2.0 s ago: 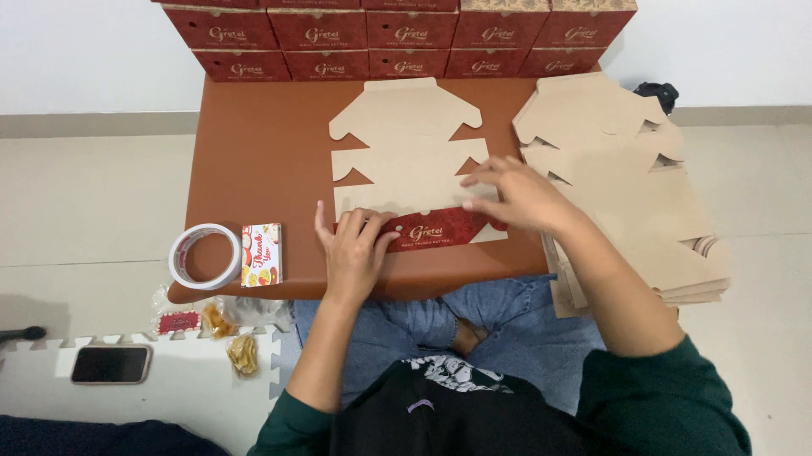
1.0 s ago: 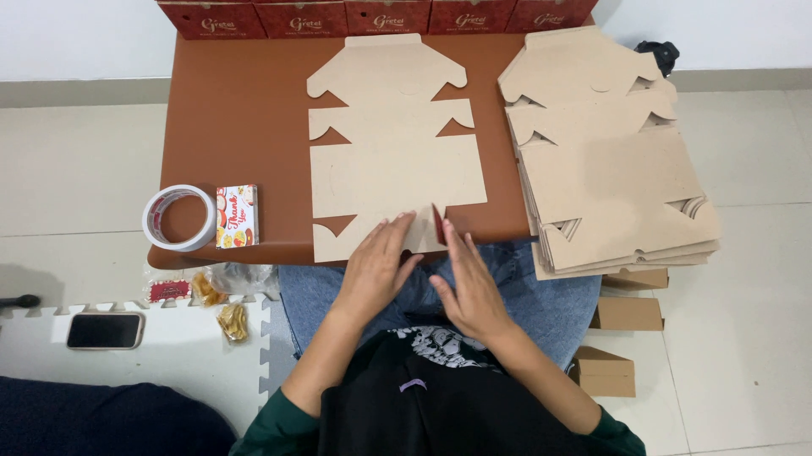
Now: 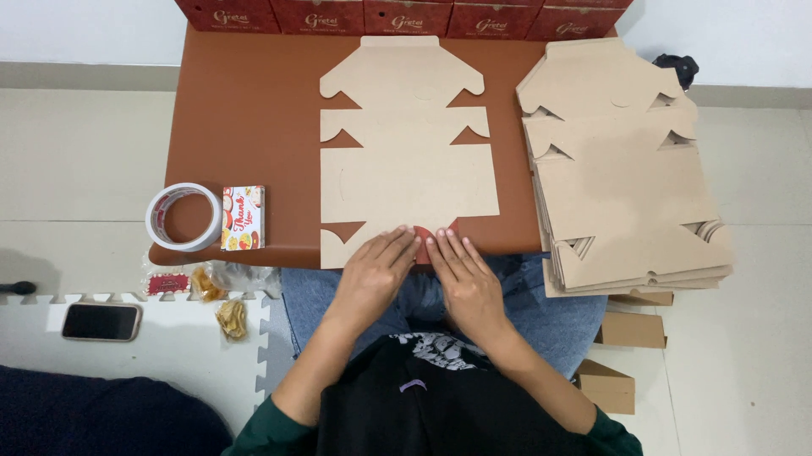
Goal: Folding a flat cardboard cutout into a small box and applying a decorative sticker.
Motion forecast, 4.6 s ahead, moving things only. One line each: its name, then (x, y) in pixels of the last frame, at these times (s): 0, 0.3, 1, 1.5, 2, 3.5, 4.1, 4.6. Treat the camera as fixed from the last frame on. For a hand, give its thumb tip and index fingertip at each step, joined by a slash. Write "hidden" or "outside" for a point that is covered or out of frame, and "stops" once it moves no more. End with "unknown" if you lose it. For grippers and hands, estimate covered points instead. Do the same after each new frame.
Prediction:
left hand: (410, 259)/(419, 241) (328, 253)/(335, 231) (378, 247)/(374, 237) (384, 241)/(326, 201) (395, 236)/(427, 187) (345, 240)/(321, 232) (394, 231)/(365, 179) (402, 205)/(393, 168)
right hand: (440, 267)/(427, 240) (442, 262)/(425, 240) (439, 255)/(424, 237) (447, 241)/(484, 204) (447, 238)/(466, 188) (416, 256)/(407, 209) (397, 271)/(392, 204) (413, 228)/(423, 181)

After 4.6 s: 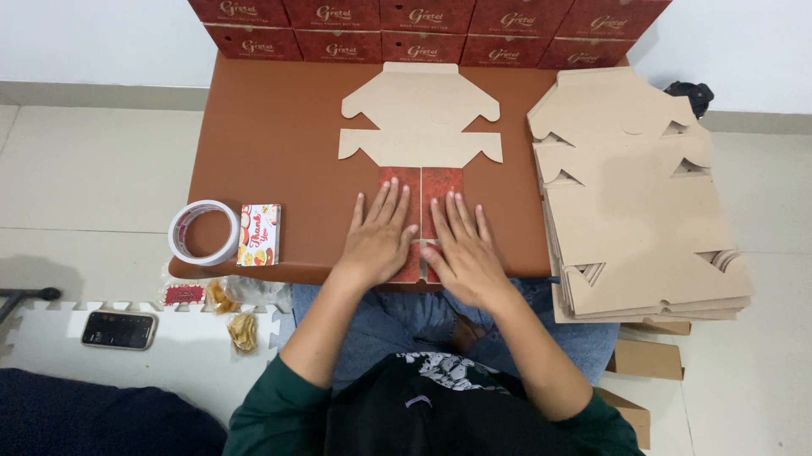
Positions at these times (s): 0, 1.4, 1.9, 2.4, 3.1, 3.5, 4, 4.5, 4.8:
red and tan cardboard box cutout: (421, 172) (421, 172) (424, 170) (421, 173) (424, 170) (424, 178) (432, 170) (355, 172) (331, 153)
left hand: (413, 227)/(405, 191) (390, 177)/(395, 135) (389, 147)/(401, 126) (397, 140)/(351, 104) (406, 133)/(402, 90) (410, 123)/(404, 87) (406, 114)/(397, 93) (309, 203)/(296, 157) (330, 198)/(331, 164)
right hand: (424, 251)/(435, 204) (431, 181)/(444, 148) (458, 149)/(444, 131) (447, 144)/(482, 103) (433, 131)/(444, 102) (428, 102)/(443, 81) (445, 103)/(447, 98) (368, 92)/(361, 86) (399, 125)/(390, 119)

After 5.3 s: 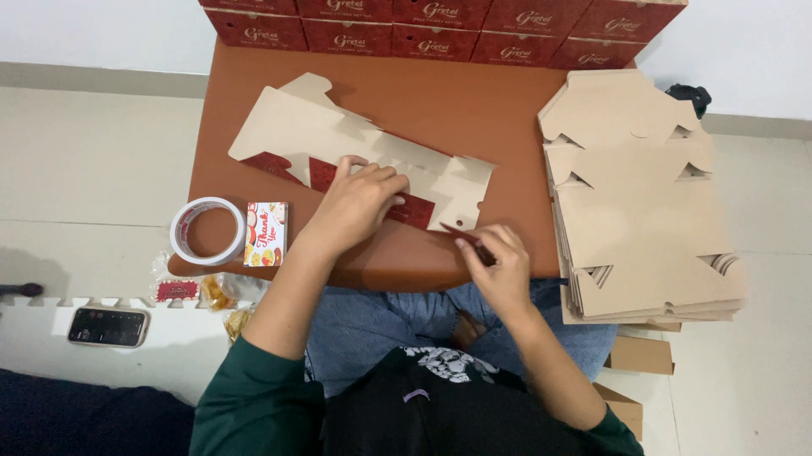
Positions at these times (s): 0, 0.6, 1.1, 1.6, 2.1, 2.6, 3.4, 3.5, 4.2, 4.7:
red and tan cardboard box cutout: (365, 158) (356, 170) (353, 169) (352, 169) (393, 161) (390, 181) (398, 194) (427, 197) (439, 200) (437, 198)
left hand: (394, 201)/(402, 187) (406, 205)/(407, 212) (404, 209)/(420, 205) (407, 208)/(418, 211) (405, 224)/(415, 232) (361, 255)/(373, 249) (382, 277)/(374, 283) (379, 274)/(373, 280) (392, 263)/(389, 262) (393, 257)/(392, 249)
right hand: (467, 217)/(452, 210) (450, 226)/(444, 222) (441, 222)/(440, 223) (436, 224)/(434, 226) (522, 199)/(502, 192) (429, 270)/(428, 275) (425, 246)/(419, 248) (432, 252)/(428, 251) (428, 255)/(426, 258) (489, 229)/(478, 209)

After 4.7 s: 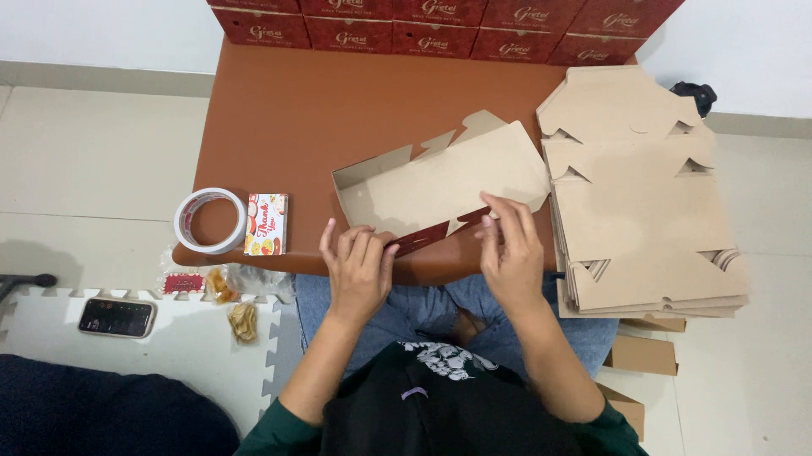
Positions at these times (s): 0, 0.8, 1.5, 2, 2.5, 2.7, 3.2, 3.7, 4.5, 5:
red and tan cardboard box cutout: (440, 184) (433, 187) (438, 177) (420, 174) (425, 171) (423, 160) (427, 162) (425, 161) stops
left hand: (397, 242)/(395, 234) (397, 243)/(392, 246) (407, 246)/(405, 245) (372, 253)/(397, 226) (361, 204)/(372, 198) (382, 207)/(388, 195) (385, 203)/(385, 203) (397, 208)/(400, 212) (337, 232)/(346, 212) (237, 267)/(223, 254)
right hand: (491, 214)/(481, 194) (461, 223)/(453, 221) (447, 233)/(432, 235) (499, 202)/(470, 182) (392, 261)/(395, 248) (423, 243)/(419, 241) (427, 242)/(421, 239) (426, 243)/(420, 240) (406, 250)/(400, 236) (265, 259)/(253, 233)

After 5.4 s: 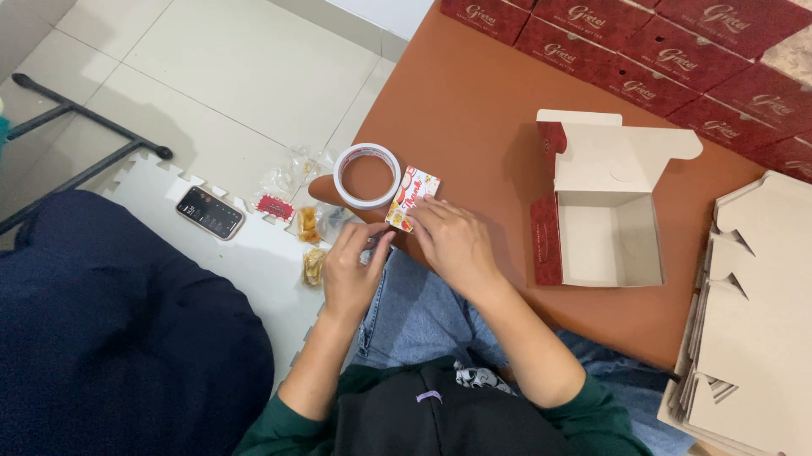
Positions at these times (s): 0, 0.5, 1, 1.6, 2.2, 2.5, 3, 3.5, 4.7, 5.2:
red and tan cardboard box cutout: (603, 203) (603, 203) (603, 203) (603, 203) (603, 203) (603, 203) (603, 203) (634, 226) (610, 274) (618, 271)
Thank You sticker: (412, 198) (411, 206) (492, 243) (610, 236) (615, 243) (647, 270) stops
left hand: (392, 234)/(388, 227) (402, 233)/(409, 230) (455, 246)/(449, 253) (556, 235)/(569, 223) (547, 224)/(551, 228) (600, 216)/(585, 218) (573, 142)/(553, 145) (616, 153)/(610, 120) (566, 253)/(576, 213) (563, 248)/(577, 213)
right hand: (415, 224)/(412, 215) (407, 240)/(404, 230) (528, 251)/(529, 240) (620, 246)/(617, 236) (619, 231)/(613, 237) (656, 264)/(656, 248) (760, 222)/(723, 202) (753, 201)/(731, 177) (690, 293)/(738, 278) (698, 282)/(740, 267)

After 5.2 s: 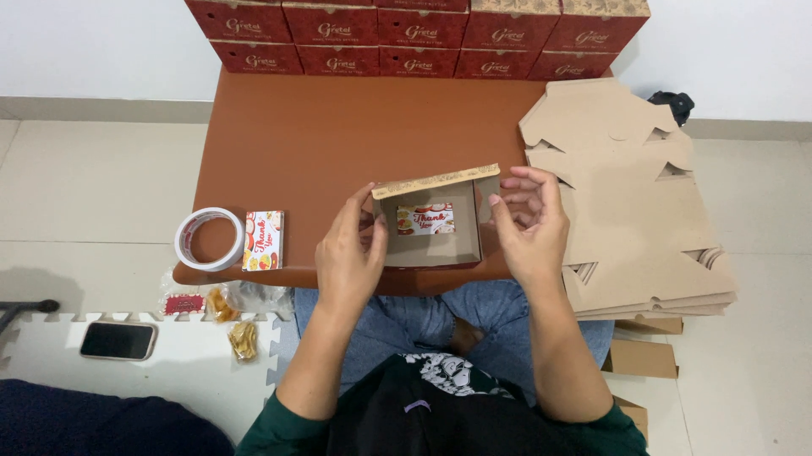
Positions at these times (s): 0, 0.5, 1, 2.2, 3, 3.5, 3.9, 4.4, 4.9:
red and tan cardboard box cutout: (431, 219) (426, 216) (429, 216) (429, 213) (375, 226) (380, 225) (379, 225) (393, 223) (386, 226)
left hand: (381, 221)/(374, 188) (360, 209)/(365, 187) (353, 218)/(359, 194) (376, 248)/(363, 193) (371, 232)/(365, 199) (369, 241)/(368, 199) (378, 230)/(375, 185) (420, 219)/(406, 170) (418, 210)/(402, 164)
right hand: (493, 198)/(513, 171) (503, 200)/(499, 193) (493, 198)/(486, 184) (489, 226)/(480, 189) (482, 222)/(473, 184) (482, 224)/(465, 179) (491, 219)/(472, 173) (513, 199)/(489, 159) (503, 199)/(484, 161)

